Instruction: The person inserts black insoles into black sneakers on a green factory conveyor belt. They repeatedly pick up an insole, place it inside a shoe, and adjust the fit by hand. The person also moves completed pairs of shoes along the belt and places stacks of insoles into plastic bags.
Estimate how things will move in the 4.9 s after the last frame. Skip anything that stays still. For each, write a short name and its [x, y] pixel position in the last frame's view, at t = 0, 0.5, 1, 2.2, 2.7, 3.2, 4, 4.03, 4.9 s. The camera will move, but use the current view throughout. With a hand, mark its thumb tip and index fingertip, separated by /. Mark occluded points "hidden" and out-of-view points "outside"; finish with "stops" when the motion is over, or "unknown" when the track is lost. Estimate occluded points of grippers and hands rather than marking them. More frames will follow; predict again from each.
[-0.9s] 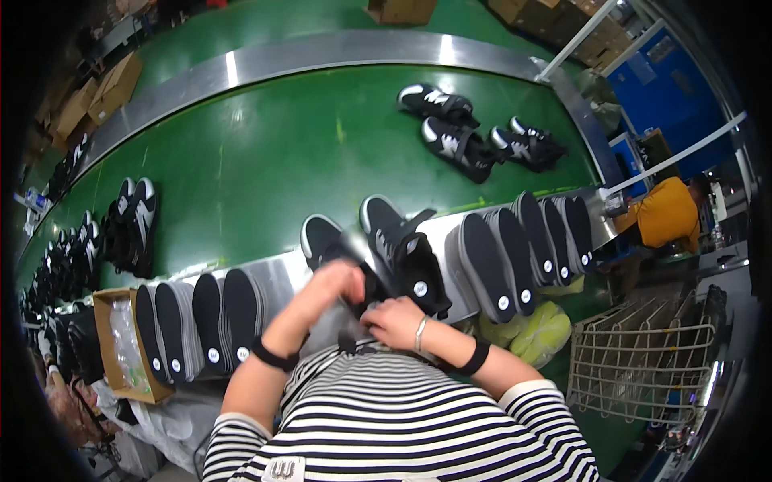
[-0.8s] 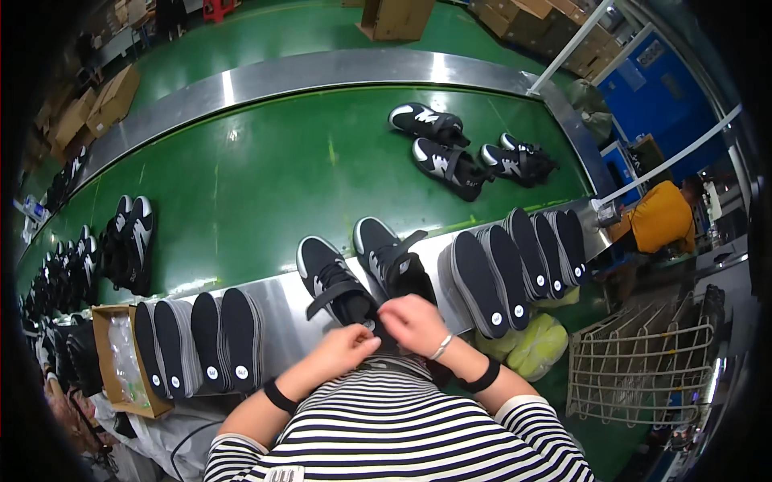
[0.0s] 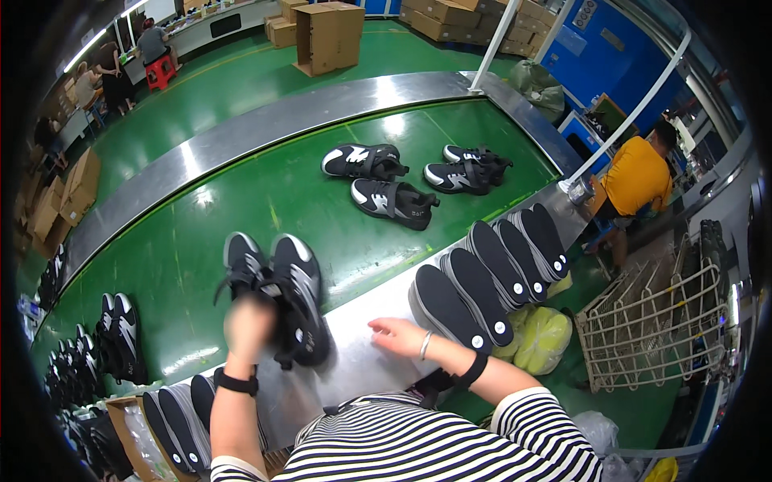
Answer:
black sneaker: [246, 280] [201, 284] stops
black sneaker: [299, 299] [260, 273] stops
black sneaker: [393, 202] [390, 206] [372, 221] [345, 357] [362, 382] stops
black sneaker: [364, 161] [364, 161] [359, 168] [371, 319] stops
left hand: [267, 309]/[255, 308] [342, 365]/[309, 339] [345, 375]/[311, 343] [356, 361]/[321, 335] [443, 428]/[432, 387] outside/[591, 473] outside [640, 481]/outside outside
right hand: [374, 337]/[369, 324] [421, 202]/[428, 188] [390, 190]/[394, 183] [378, 367]/[384, 353] unknown

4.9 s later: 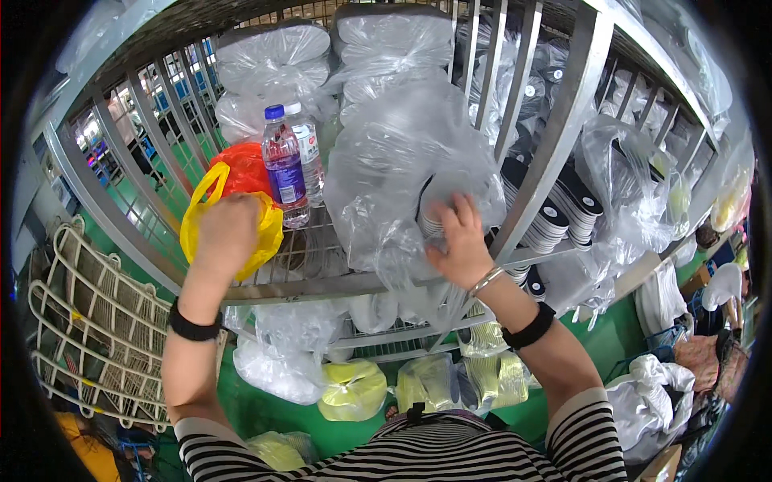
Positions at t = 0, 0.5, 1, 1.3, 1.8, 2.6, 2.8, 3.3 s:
clear plastic bag of insoles: [410, 175] [396, 177] [421, 178] [419, 222] [395, 331] outside hidden hidden
stack of grey insoles: [452, 199] [442, 197] [449, 203] [451, 244] [445, 338] outside outside outside
left hand: [254, 214]/[251, 210] [376, 181]/[362, 185] [416, 185]/[421, 198] [402, 238]/[406, 233] [432, 405]/[406, 371] outside unknown
right hand: [432, 249]/[433, 204] [443, 237]/[461, 206] [453, 206]/[445, 204] [469, 268]/[454, 252] [463, 371]/[444, 352] outside outside unknown

